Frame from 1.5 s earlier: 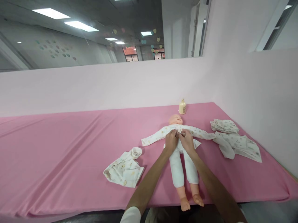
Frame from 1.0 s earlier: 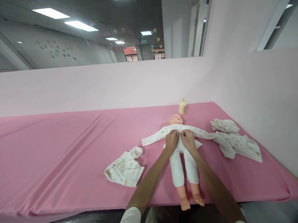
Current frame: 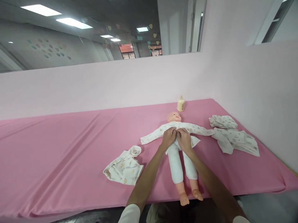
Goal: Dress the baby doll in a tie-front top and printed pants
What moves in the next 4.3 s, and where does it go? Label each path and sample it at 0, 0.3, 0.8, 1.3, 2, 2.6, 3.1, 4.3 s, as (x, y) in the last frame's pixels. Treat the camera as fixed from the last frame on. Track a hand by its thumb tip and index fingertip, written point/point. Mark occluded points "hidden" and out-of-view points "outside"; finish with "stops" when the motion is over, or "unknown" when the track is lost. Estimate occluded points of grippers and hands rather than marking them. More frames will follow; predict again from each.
left hand: (174, 130)/(177, 133) (175, 128)/(176, 132) (174, 128)/(176, 132) (173, 137)/(173, 138) (175, 139)/(176, 138) (175, 142)/(178, 139) (176, 140)/(179, 145) (175, 139)/(176, 143)
right hand: (179, 132)/(174, 132) (178, 133)/(174, 132) (177, 133)/(174, 128) (180, 138)/(178, 134) (183, 140)/(179, 140) (181, 141)/(178, 141) stops

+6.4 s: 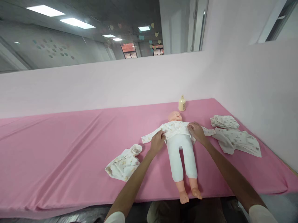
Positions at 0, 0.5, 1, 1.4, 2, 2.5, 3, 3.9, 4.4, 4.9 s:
white printed baby pants: (123, 164) (123, 164) (123, 164) (123, 164) (123, 164) (123, 164) (123, 164) (147, 167) (147, 170) (159, 167)
left hand: (162, 137)/(165, 137) (164, 144)/(166, 140) (164, 143)/(164, 137) (167, 145)/(165, 133) (164, 139)/(164, 140) (163, 132)/(164, 133) (164, 128)/(163, 131) (131, 155)/(133, 152) (102, 138)/(99, 137) unknown
right hand: (189, 126)/(187, 128) (193, 137)/(195, 140) (194, 138)/(194, 139) (194, 143)/(193, 136) (193, 134)/(191, 134) (194, 128)/(193, 130) (192, 125)/(193, 128) (162, 169)/(159, 157) (161, 162)/(160, 162) (170, 142)/(168, 142)

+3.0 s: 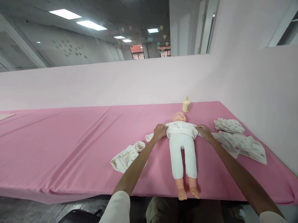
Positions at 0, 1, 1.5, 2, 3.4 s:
white printed baby pants: (127, 158) (149, 162) (151, 163) (163, 159) (159, 198)
left hand: (167, 127)/(166, 130) (136, 150)/(137, 147) (112, 131)/(109, 130) unknown
right hand: (196, 127)/(196, 130) (164, 166)/(161, 154) (164, 158)/(163, 159) (174, 139)/(171, 140) (193, 185)/(182, 164)

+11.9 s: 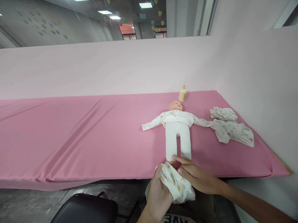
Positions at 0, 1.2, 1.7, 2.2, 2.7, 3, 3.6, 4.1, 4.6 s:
white printed baby pants: (177, 184) (172, 174) (173, 173) (173, 172) (172, 165) (173, 160) (172, 161) (180, 174) (181, 164)
left hand: (165, 163)/(174, 162) (169, 171)/(173, 163) (171, 186)/(169, 181) (173, 178)/(174, 169) unknown
right hand: (179, 173)/(175, 179) (181, 167)/(180, 165) (178, 162)/(177, 159) (179, 176)/(169, 164) (179, 161)/(173, 156) (178, 152)/(174, 148) (186, 187)/(184, 184) (188, 185)/(183, 181) (196, 171)/(194, 172)

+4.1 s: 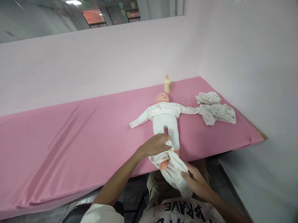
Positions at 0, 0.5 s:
white printed baby pants: (171, 164) (171, 155)
left hand: (171, 146)/(167, 148) (162, 134)/(163, 129)
right hand: (180, 171)/(176, 169) (185, 158)/(184, 159)

